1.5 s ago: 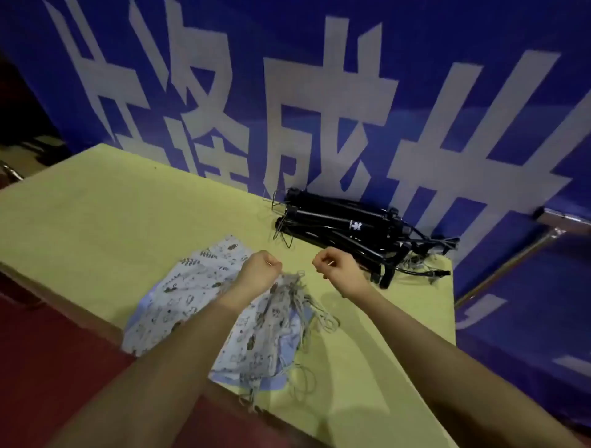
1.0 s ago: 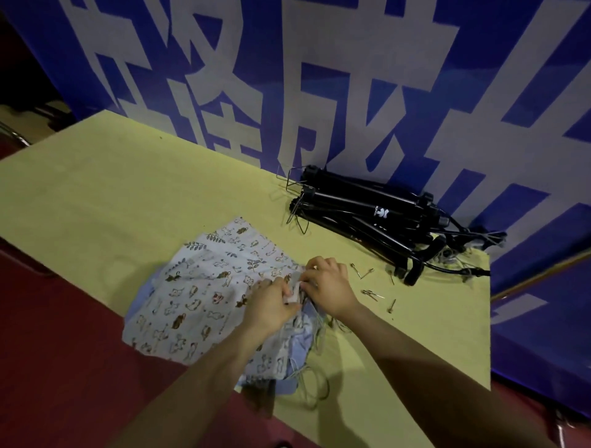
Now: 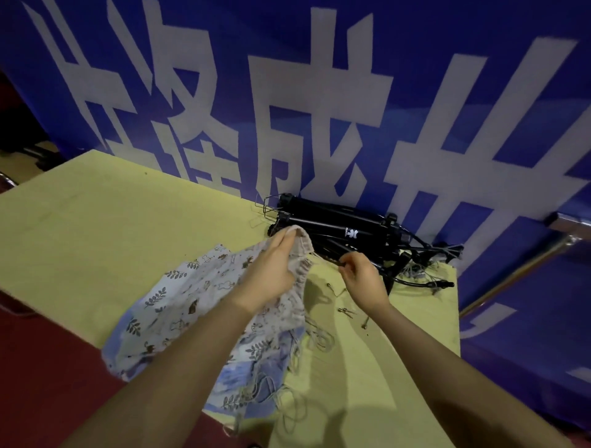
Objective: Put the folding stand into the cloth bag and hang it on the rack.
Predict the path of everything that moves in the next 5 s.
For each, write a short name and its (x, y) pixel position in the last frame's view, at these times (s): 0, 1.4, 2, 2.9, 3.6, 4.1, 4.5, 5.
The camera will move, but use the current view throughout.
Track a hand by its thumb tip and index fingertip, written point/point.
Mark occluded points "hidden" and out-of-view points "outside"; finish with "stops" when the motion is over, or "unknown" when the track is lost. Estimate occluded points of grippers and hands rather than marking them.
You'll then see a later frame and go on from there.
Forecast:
animal-print drawstring bag: (226, 291) (254, 257) (260, 261) (274, 251) (262, 252) (253, 261) (246, 259) (254, 254)
black pump-like folding stand: (337, 211) (337, 211) (337, 211) (339, 211) (346, 182) (347, 238) (341, 240) (332, 220)
small metal needle: (366, 322) (294, 224) hidden hidden hidden hidden hidden hidden
left hand: (285, 269)/(298, 224) (258, 214)/(284, 175) (264, 230)/(282, 211) (277, 217)/(290, 207) (273, 219)/(285, 190) (259, 234)/(272, 183) (259, 226)/(268, 176) (293, 232)/(293, 195)
right hand: (343, 265)/(340, 259) (294, 228)/(294, 230) (309, 215)/(315, 215) (331, 216)/(342, 202) (340, 194)/(351, 173) (337, 249)/(351, 227) (338, 251)/(348, 225) (335, 229)/(321, 208)

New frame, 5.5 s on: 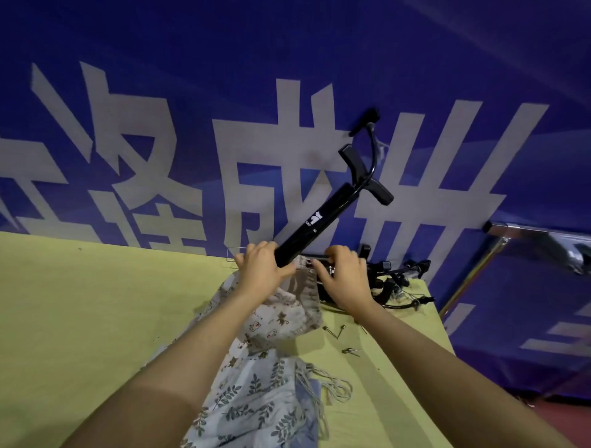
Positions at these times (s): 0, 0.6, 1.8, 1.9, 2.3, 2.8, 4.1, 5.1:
animal-print drawstring bag: (282, 314) (291, 316) (292, 327) (298, 330) (290, 305) (279, 306) (284, 301) (312, 286)
black pump-like folding stand: (314, 224) (301, 223) (289, 267) (288, 272) (290, 244) (277, 246) (259, 211) (236, 209)
left hand: (295, 257)/(279, 252) (290, 268)/(280, 260) (298, 240)/(288, 237) (295, 241)/(286, 238) (297, 235)/(289, 225) (266, 240)/(255, 234) (294, 216)/(280, 222) (295, 217)/(276, 219)
right hand: (313, 260)/(324, 255) (305, 232)/(304, 216) (300, 265)/(293, 246) (320, 261)/(307, 243) (325, 186)/(325, 212) (298, 174)/(308, 200) (300, 138)/(313, 172) (330, 124)/(335, 159)

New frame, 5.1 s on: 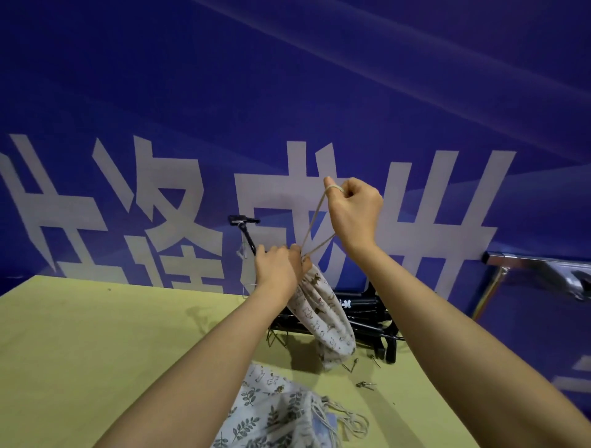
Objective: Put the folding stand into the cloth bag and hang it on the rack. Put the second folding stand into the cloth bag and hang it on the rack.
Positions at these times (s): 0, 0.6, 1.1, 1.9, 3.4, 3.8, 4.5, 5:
animal-print drawstring bag: (323, 314) (405, 319) (559, 406) (544, 403) (512, 372) stops
black pump-like folding stand: (253, 248) (331, 222) (455, 282) (534, 397) (558, 369) stops
leaf-print drawstring bag: (263, 411) (263, 411) (263, 411) (263, 411) (263, 411) (263, 411) (255, 428) (294, 381)
left hand: (305, 252)/(289, 255) (412, 235)/(379, 249) outside/(563, 319) outside (498, 323)/(516, 327) (415, 349)/(418, 356) (305, 404)/(306, 409) (325, 345)/(325, 349)
right hand: (330, 177)/(336, 203) (466, 149)/(483, 181) outside outside (549, 322)/(544, 326) (451, 350)/(447, 353) (320, 405)/(306, 386) (328, 355)/(324, 358)

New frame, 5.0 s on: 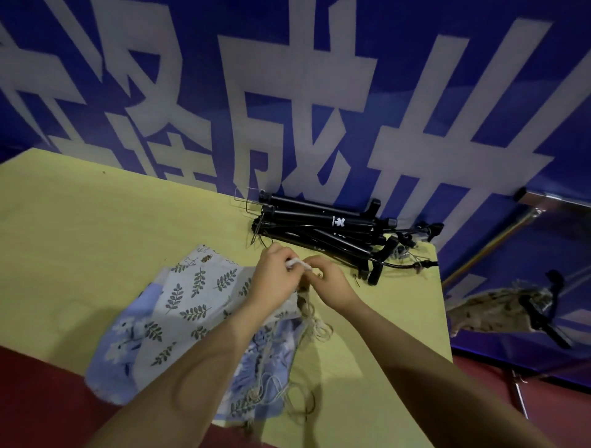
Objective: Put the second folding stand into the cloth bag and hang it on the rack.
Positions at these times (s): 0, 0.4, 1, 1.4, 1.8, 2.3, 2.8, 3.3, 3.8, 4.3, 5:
leaf-print drawstring bag: (203, 305) (237, 292) (263, 305) (247, 293) (252, 294) (261, 309) (260, 306) (256, 307) (258, 299) (257, 297) (245, 295)
black pump-like folding stand: (328, 221) (328, 221) (328, 221) (328, 221) (328, 221) (328, 221) (328, 221) (326, 223) (338, 205) (354, 208) (344, 256)
small metal needle: (339, 300) (339, 300) (339, 300) (339, 300) (348, 264) (308, 248) hidden hidden hidden hidden hidden
left hand: (300, 260)/(299, 264) (303, 260)/(319, 237) (288, 251)/(294, 209) (303, 268)/(309, 230) (299, 275)/(307, 230) (293, 252)/(294, 209) (272, 227)/(279, 212) (268, 220)/(277, 210) (267, 219)/(276, 208) (283, 230)/(280, 200) (272, 233)/(283, 190)
right hand: (303, 269)/(298, 272) (329, 240)/(325, 244) (353, 278)/(342, 278) (353, 297)/(350, 296) (351, 267)/(348, 270) (300, 253)/(301, 243) (323, 224)/(322, 205) (314, 223)/(320, 208) (323, 203)/(330, 187) (342, 215)/(354, 201) (336, 263)/(333, 237)

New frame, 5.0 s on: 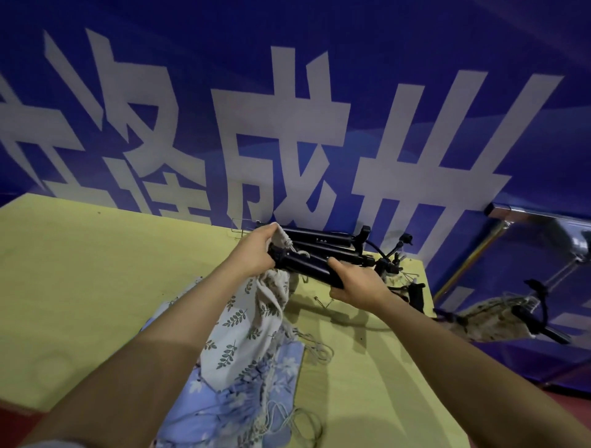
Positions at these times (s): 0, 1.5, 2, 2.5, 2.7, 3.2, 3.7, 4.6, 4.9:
leaf-print drawstring bag: (245, 323) (242, 325) (243, 332) (236, 325) (235, 328) (238, 317) (241, 302) (261, 285) (264, 281)
black pump-like folding stand: (337, 277) (298, 201) (293, 232) (269, 227) (266, 230) (266, 222) (261, 214) (281, 209) (288, 206)
left hand: (268, 260)/(276, 220) (278, 241)/(270, 240) (265, 263)/(273, 241) (274, 236)/(272, 221) (274, 231)/(270, 221) (273, 236)/(268, 231) (282, 206)/(253, 216) (293, 188)/(271, 177) (296, 193)/(287, 196)
right hand: (330, 285)/(326, 260) (304, 223)/(306, 207) (285, 236)/(290, 228) (256, 254)/(268, 236) (269, 256)/(268, 236) (316, 175)/(310, 184) (281, 101)/(269, 140) (277, 91)/(267, 130) (276, 79)/(280, 121)

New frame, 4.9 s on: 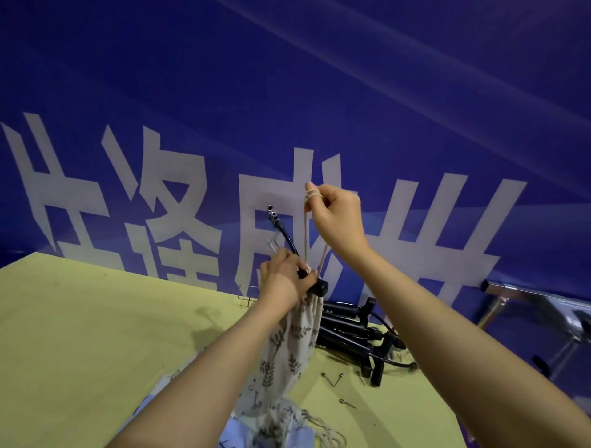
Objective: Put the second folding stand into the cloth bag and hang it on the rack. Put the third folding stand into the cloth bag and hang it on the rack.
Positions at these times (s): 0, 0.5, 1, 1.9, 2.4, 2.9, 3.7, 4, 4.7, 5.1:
leaf-print drawstring bag: (286, 356) (286, 346) (327, 336) outside outside outside outside outside outside outside
black pump-like folding stand: (307, 279) (306, 282) (349, 260) outside outside outside outside outside outside outside
left hand: (314, 267)/(304, 269) (312, 270)/(304, 268) (359, 246)/(346, 234) outside outside outside outside (587, 371)/outside (451, 382)/(464, 392) (346, 410)/(353, 411)
right hand: (310, 181)/(308, 210) (326, 165)/(307, 191) (393, 115)/(363, 142) outside outside outside outside outside (492, 395)/(481, 395) (387, 416)/(383, 419)

